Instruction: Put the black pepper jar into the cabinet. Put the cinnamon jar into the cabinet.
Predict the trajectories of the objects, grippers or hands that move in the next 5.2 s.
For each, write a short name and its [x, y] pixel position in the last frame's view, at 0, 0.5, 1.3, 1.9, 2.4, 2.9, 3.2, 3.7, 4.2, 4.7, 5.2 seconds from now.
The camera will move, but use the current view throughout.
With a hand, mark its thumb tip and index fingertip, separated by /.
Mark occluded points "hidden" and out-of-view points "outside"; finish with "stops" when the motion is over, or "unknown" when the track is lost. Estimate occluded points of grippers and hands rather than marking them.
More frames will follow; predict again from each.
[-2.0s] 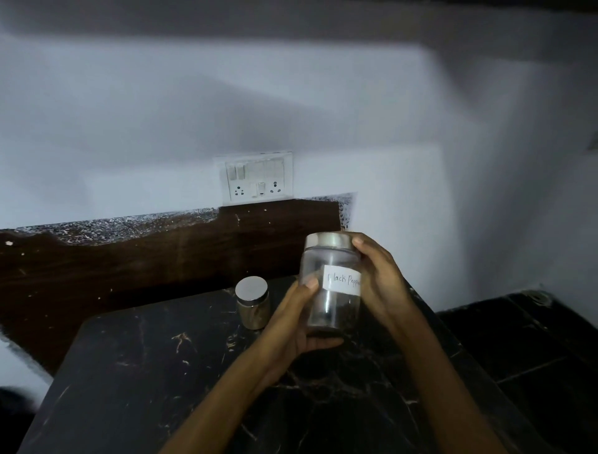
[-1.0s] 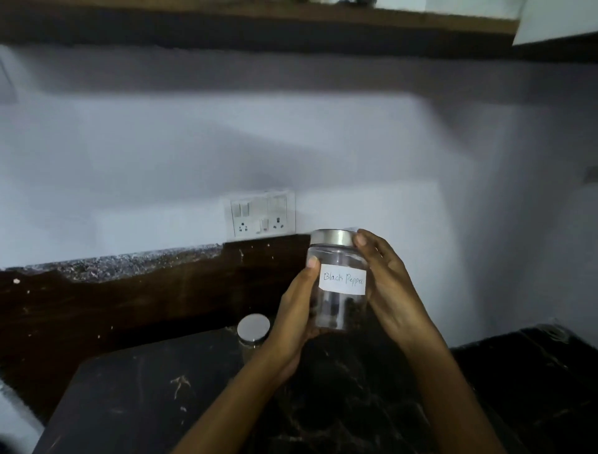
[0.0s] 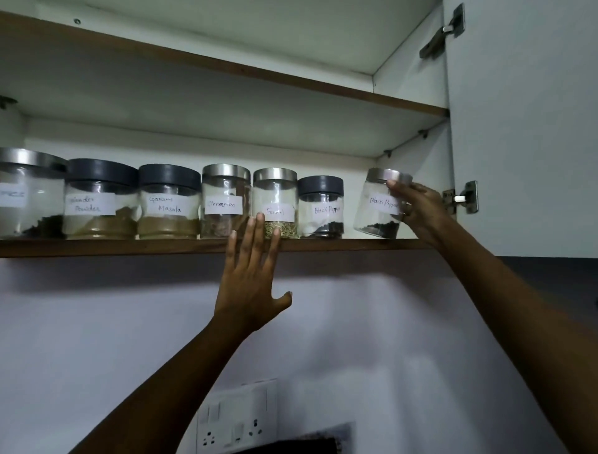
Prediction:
black pepper jar with steel lid: [381, 203] [367, 207] stops
left hand: [294, 290]/[275, 224] [291, 287]/[274, 224] [291, 294]/[280, 227] outside/[269, 392] outside outside outside outside outside outside outside
right hand: [386, 184]/[387, 181] [369, 188]/[367, 189] [384, 210]/[408, 200] outside outside outside outside outside outside outside outside

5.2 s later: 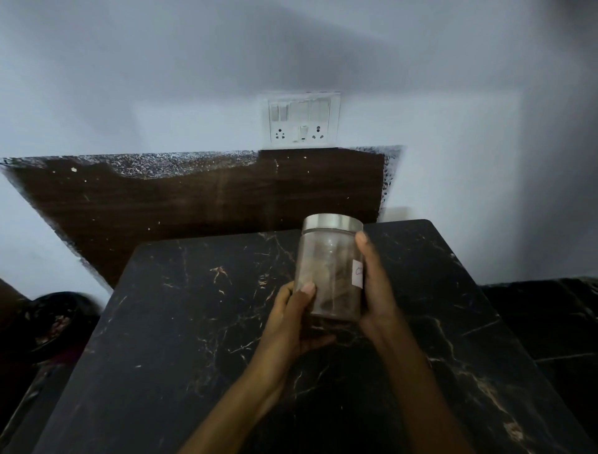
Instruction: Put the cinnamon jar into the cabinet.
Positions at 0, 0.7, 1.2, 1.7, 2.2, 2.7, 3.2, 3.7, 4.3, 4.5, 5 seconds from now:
cinnamon jar with steel lid: [330, 268] [332, 268] [328, 260] [328, 216] [343, 153] outside outside outside outside outside outside
left hand: [312, 285]/[316, 273] [326, 289]/[294, 248] [364, 316]/[297, 226] [351, 269]/[295, 184] [362, 216]/[300, 122] [453, 31]/outside outside outside outside outside outside
right hand: [354, 239]/[328, 231] [347, 238]/[343, 219] [339, 234]/[347, 198] [362, 218]/[359, 186] [384, 181]/[372, 151] outside outside outside outside outside outside

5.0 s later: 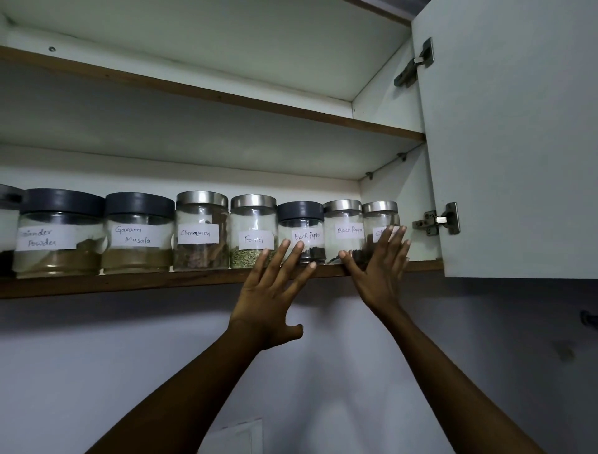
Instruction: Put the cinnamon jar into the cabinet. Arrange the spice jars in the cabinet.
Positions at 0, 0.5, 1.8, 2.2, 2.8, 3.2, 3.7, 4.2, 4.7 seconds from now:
cloves jar with steel lid: [8, 231] [8, 231] [8, 231] [8, 231] outside outside [8, 241] [28, 244] [40, 247]
left hand: [308, 321]/[314, 256] [303, 313]/[312, 251] outside outside outside outside outside outside outside
right hand: [340, 253]/[393, 224] [329, 255]/[369, 221] outside/[4, 231] outside outside outside outside outside outside/[16, 208]

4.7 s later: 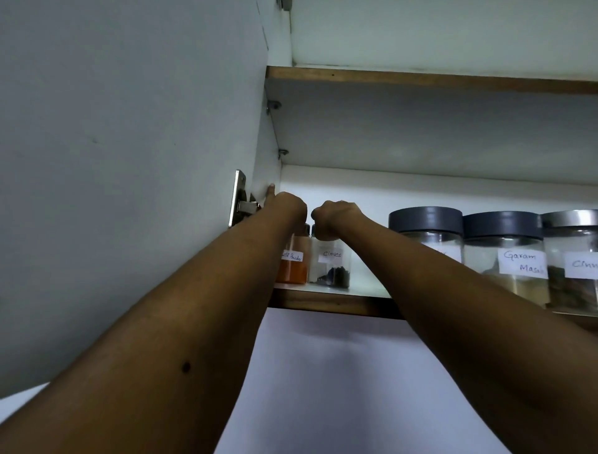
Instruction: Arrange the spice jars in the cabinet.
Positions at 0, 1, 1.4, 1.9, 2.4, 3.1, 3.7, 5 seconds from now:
red chilli powder jar: [294, 256] [304, 246] stops
cloves jar with steel lid: [331, 256] [343, 252] stops
coriander powder jar with dark lid: [427, 243] [427, 243] [427, 243] [427, 243] [433, 255] [409, 257] [382, 260] [375, 262]
garam masala jar with dark lid: [506, 257] [506, 257] [506, 257] [506, 257] [522, 260] [483, 261] [435, 264] [416, 264]
left hand: [292, 226]/[287, 221] [309, 213]/[311, 178] [366, 175]/[361, 186] [441, 207]/[437, 185] [434, 228]/[434, 211] [418, 229]/[419, 211] [386, 236]/[392, 224] [374, 233]/[360, 228]
right hand: [317, 225]/[321, 221] [326, 195]/[324, 187] [368, 165]/[377, 174] [475, 187]/[488, 197] [513, 254]/[502, 229] [481, 258]/[466, 229] [436, 262]/[425, 239] [417, 251]/[423, 250]

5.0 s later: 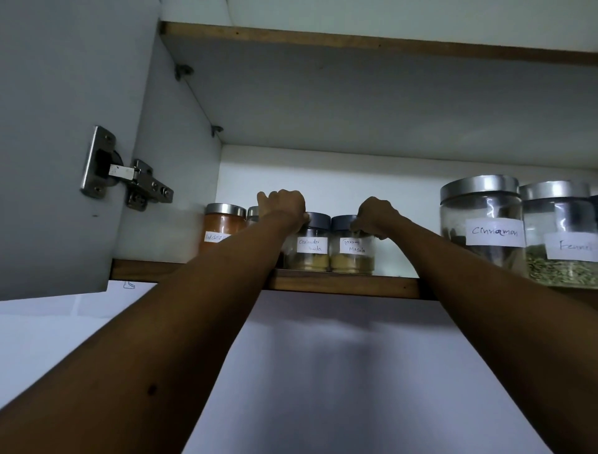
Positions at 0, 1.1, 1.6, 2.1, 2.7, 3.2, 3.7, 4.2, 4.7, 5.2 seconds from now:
coriander powder jar with dark lid: [309, 242] [316, 232] stops
cinnamon jar with steel lid: [484, 226] [484, 226] [484, 226] [484, 226] [485, 229] [471, 231] [429, 238] [403, 244] [396, 245] [394, 244]
fennel jar with steel lid: [561, 234] [561, 234] [561, 234] [561, 234] [560, 233] [561, 233] [486, 241] [450, 247] [442, 248] [439, 247]
left hand: [309, 212]/[297, 208] [310, 194]/[312, 189] [362, 156]/[360, 162] [476, 185]/[480, 153] [453, 234]/[468, 173] [455, 194]/[450, 188] [422, 208]/[415, 209] [401, 217]/[395, 215] [402, 231]/[389, 212] [395, 231]/[390, 208]
right hand: [353, 230]/[359, 229] [355, 198]/[350, 196] [405, 154]/[392, 174] [567, 170]/[544, 153] [592, 213]/[575, 199] outside [507, 218]/[492, 210] [449, 223]/[446, 207] [445, 227]/[443, 217] [455, 235]/[453, 233]

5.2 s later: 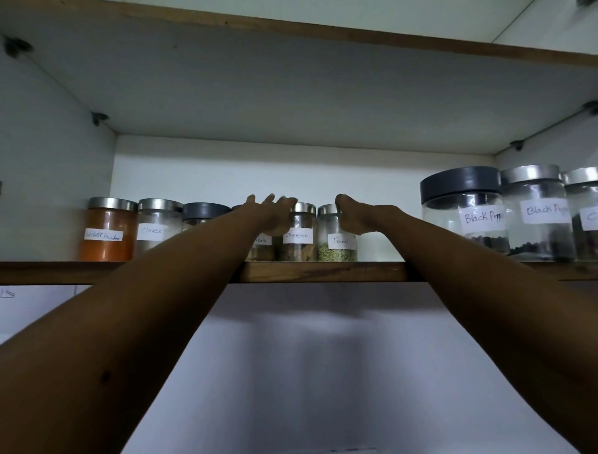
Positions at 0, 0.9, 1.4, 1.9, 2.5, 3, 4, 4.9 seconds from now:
black pepper jar with steel lid: [539, 213] [539, 213] [539, 213] [539, 213] [542, 214] [515, 218] [439, 231] [427, 235]
cinnamon jar with steel lid: [297, 232] [309, 235] stops
black pepper jar with dark lid: [465, 212] [465, 212] [465, 212] [465, 212] [471, 217] [447, 221] [391, 233] [386, 236]
left hand: [292, 219]/[291, 196] [292, 182]/[302, 178] [391, 144]/[384, 155] [480, 150]/[474, 154] [476, 186]/[466, 175] [455, 194]/[445, 182] [384, 204]/[388, 205] [370, 225]/[384, 195]
right hand: [350, 220]/[345, 218] [347, 184]/[342, 175] [408, 149]/[400, 150] [534, 143]/[503, 136] [544, 201]/[528, 182] [529, 187]/[509, 187] [437, 202]/[429, 198] [424, 214]/[424, 209]

